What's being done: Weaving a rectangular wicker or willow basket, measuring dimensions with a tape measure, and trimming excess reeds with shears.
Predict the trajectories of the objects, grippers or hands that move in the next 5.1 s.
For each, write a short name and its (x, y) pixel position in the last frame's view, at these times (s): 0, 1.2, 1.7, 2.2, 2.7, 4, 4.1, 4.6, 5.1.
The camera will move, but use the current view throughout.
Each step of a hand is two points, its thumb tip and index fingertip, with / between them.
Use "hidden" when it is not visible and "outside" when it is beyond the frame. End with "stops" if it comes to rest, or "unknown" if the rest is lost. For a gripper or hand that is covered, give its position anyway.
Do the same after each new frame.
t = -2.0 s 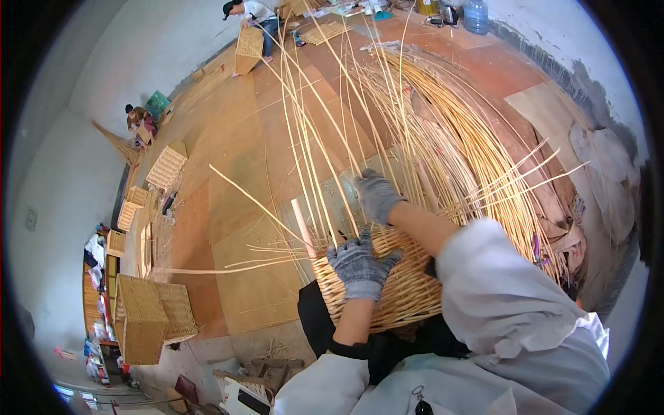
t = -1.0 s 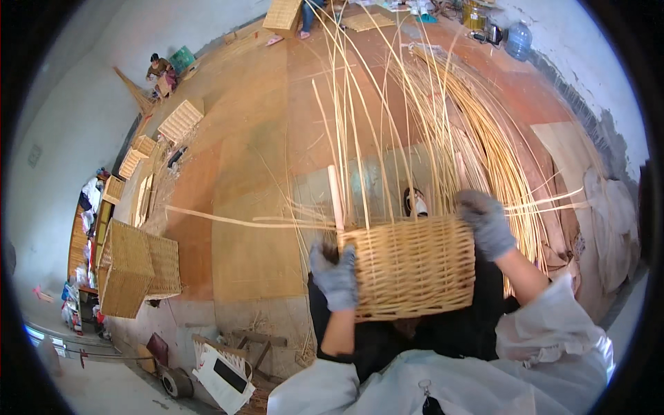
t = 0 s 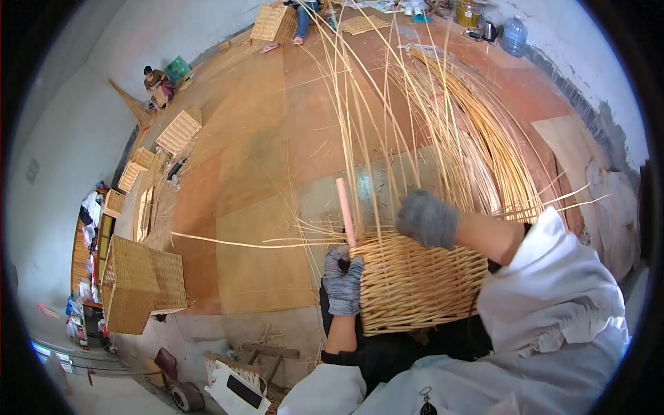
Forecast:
unfinished rectangular wicker basket: (417, 282) (420, 278) (421, 278) (422, 277) (430, 276) (419, 281) (429, 278) (426, 275) (409, 282)
left hand: (357, 261)/(348, 253) (360, 258)/(351, 251) (362, 253)/(355, 245) (414, 254)/(393, 233) (397, 260)/(377, 241) (348, 279)/(339, 265) (374, 293)/(366, 281) (417, 229)/(402, 201) (422, 264)/(406, 241)
right hand: (412, 228)/(407, 222) (393, 245)/(387, 233) (409, 220)/(405, 217) (433, 203)/(427, 192) (493, 196)/(498, 179) (456, 283)/(454, 268) (476, 301)/(476, 286) (426, 208)/(432, 200) (441, 260)/(442, 242)

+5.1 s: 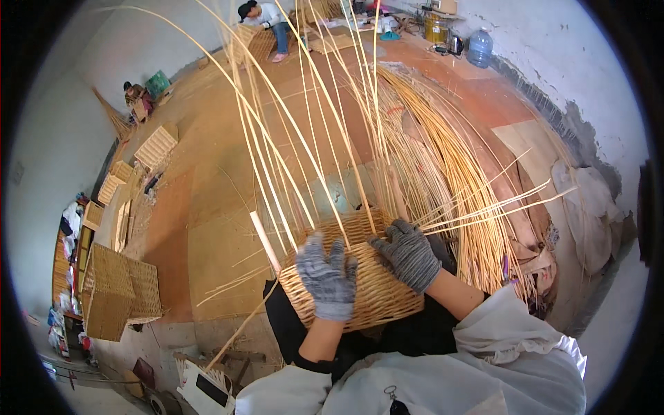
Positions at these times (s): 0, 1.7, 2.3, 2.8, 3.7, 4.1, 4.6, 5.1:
unfinished rectangular wicker basket: (353, 278) (350, 274) (354, 272) (354, 272) (354, 272) (360, 271) (354, 272) (340, 211)
blue tape measure: hidden (483, 323) (410, 165) (410, 153) (431, 206) (495, 325) hidden hidden
left hand: (355, 255)/(338, 235) (401, 255)/(390, 237) (253, 208)/(253, 212) (253, 208)/(253, 216) (248, 196)/(243, 191) (336, 200)/(331, 190) (255, 235)/(273, 236) (313, 216)/(323, 219)
right hand: (376, 253)/(377, 238) (483, 327)/(479, 321) (407, 164)/(406, 149) (410, 151)/(418, 147) (429, 206)/(438, 206) (490, 319)/(490, 314) (390, 179)/(401, 174) (405, 92)/(411, 95)

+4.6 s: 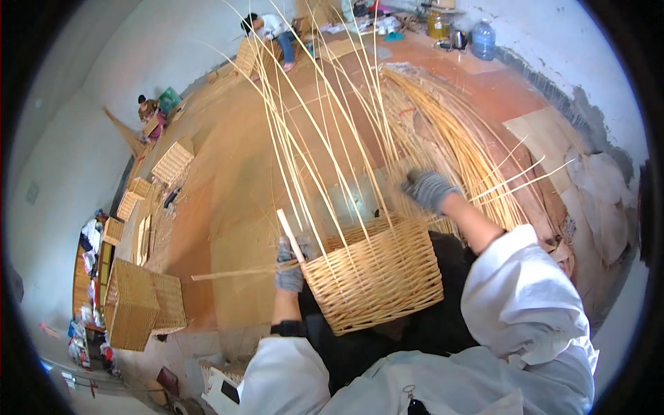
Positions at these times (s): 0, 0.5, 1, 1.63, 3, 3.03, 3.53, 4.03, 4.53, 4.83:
unfinished rectangular wicker basket: (373, 276) (355, 219) (364, 213) (368, 241) (391, 275) (391, 276) (377, 283) (392, 280) stops
left hand: (276, 245)/(294, 245) (329, 226)/(339, 228) (413, 254)/(414, 264) (247, 253)/(271, 258) (287, 242)/(317, 239) (287, 240)/(317, 237) (297, 241)/(322, 236) (308, 237)/(327, 234) (291, 263)/(296, 255) (365, 267)/(343, 247)
right hand: (403, 184)/(413, 178) (411, 97)/(417, 99) (424, 90)/(436, 103) (458, 193)/(468, 208) (441, 228)/(449, 221) (438, 228)/(451, 220) (322, 190)/(320, 171) (334, 254)/(334, 245) (373, 231)/(378, 232) (339, 205)/(337, 191)

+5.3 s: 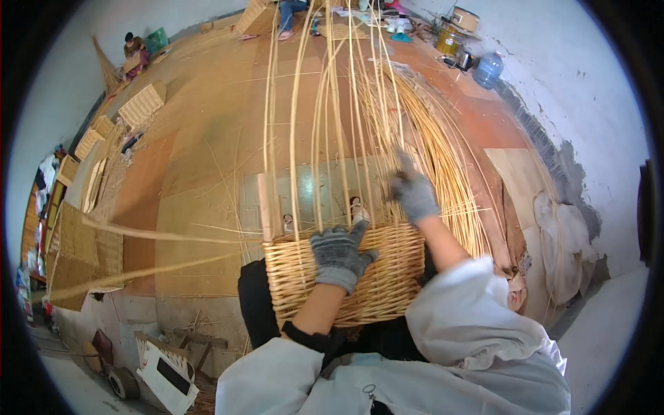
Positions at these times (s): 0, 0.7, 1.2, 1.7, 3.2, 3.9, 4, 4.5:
unfinished rectangular wicker basket: (348, 278) (342, 277) (345, 273) (335, 273) (340, 276) (349, 273) (350, 274) (343, 280)
left hand: (372, 256)/(358, 224) (341, 246)/(335, 219) (276, 263)/(265, 253) (305, 259)/(286, 239) (287, 265)/(275, 247) (340, 257)/(319, 230) (344, 254)/(320, 229) (288, 251)/(278, 238)
right hand: (401, 189)/(401, 162) (368, 220)/(368, 193) (253, 271)/(250, 258) (306, 185)/(313, 165) (345, 242)/(337, 238) (333, 196)/(327, 182) (329, 186)/(330, 165) (280, 254)/(281, 238)

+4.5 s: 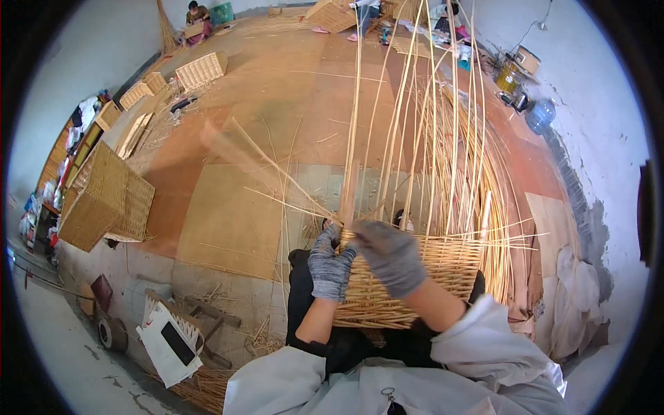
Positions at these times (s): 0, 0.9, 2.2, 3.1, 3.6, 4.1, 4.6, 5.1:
unfinished rectangular wicker basket: (407, 282) (392, 277) (357, 259) (444, 265) (420, 266) (413, 269) stops
purple-handled shears: (499, 323) (499, 323) (499, 323) (482, 338) (453, 295) (425, 243) (395, 241) (397, 238)
bunch of short reed offcuts: hidden hidden hidden hidden hidden (450, 195) (435, 170) (435, 168)
left hand: (349, 245)/(341, 230) (360, 233)/(357, 221) (287, 222)/(290, 218) (478, 350)/(474, 344) (463, 234)/(455, 207) (450, 217)/(440, 209) (438, 189)/(420, 202) (438, 189)/(420, 202)
right hand: (356, 245)/(359, 230) (391, 189)/(394, 174) (482, 362)/(482, 360) (527, 349)/(518, 325) (471, 315)/(477, 303) (453, 279)/(469, 259) (430, 277)/(443, 256) (425, 277)/(442, 252)

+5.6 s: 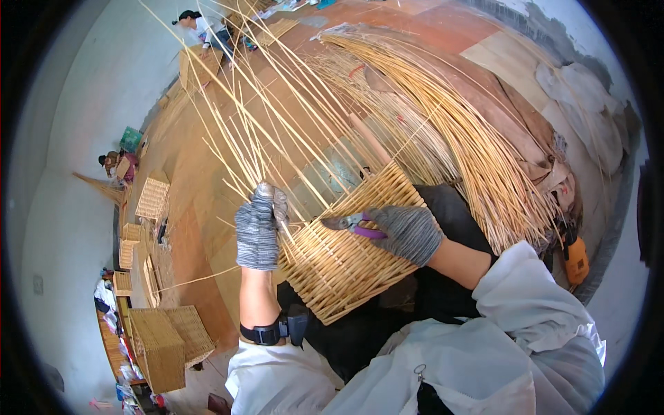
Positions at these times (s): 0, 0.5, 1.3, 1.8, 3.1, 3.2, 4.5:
unfinished rectangular wicker basket: (351, 247) (355, 246) (369, 242) (349, 249) (359, 246) (360, 246) (348, 258)
purple-handled shears: (352, 222) (318, 233) (390, 204) (439, 196) (431, 225) (430, 226) (359, 214)
bunch of short reed offcuts: (256, 174) (234, 199) (410, 139) (370, 136) (379, 175) (380, 178) (310, 161)
left hand: (268, 186)/(283, 201) (237, 210)/(251, 226) (402, 152)/(388, 147) (374, 159)/(373, 149) (362, 205)/(344, 194) (361, 204)/(344, 190) (324, 182)/(317, 188)
right hand: (370, 241)/(368, 212) (340, 252)/(337, 225) (419, 190)/(416, 196) (448, 211)/(447, 194) (445, 259)/(449, 221) (444, 261)/(449, 222) (389, 248)/(393, 219)

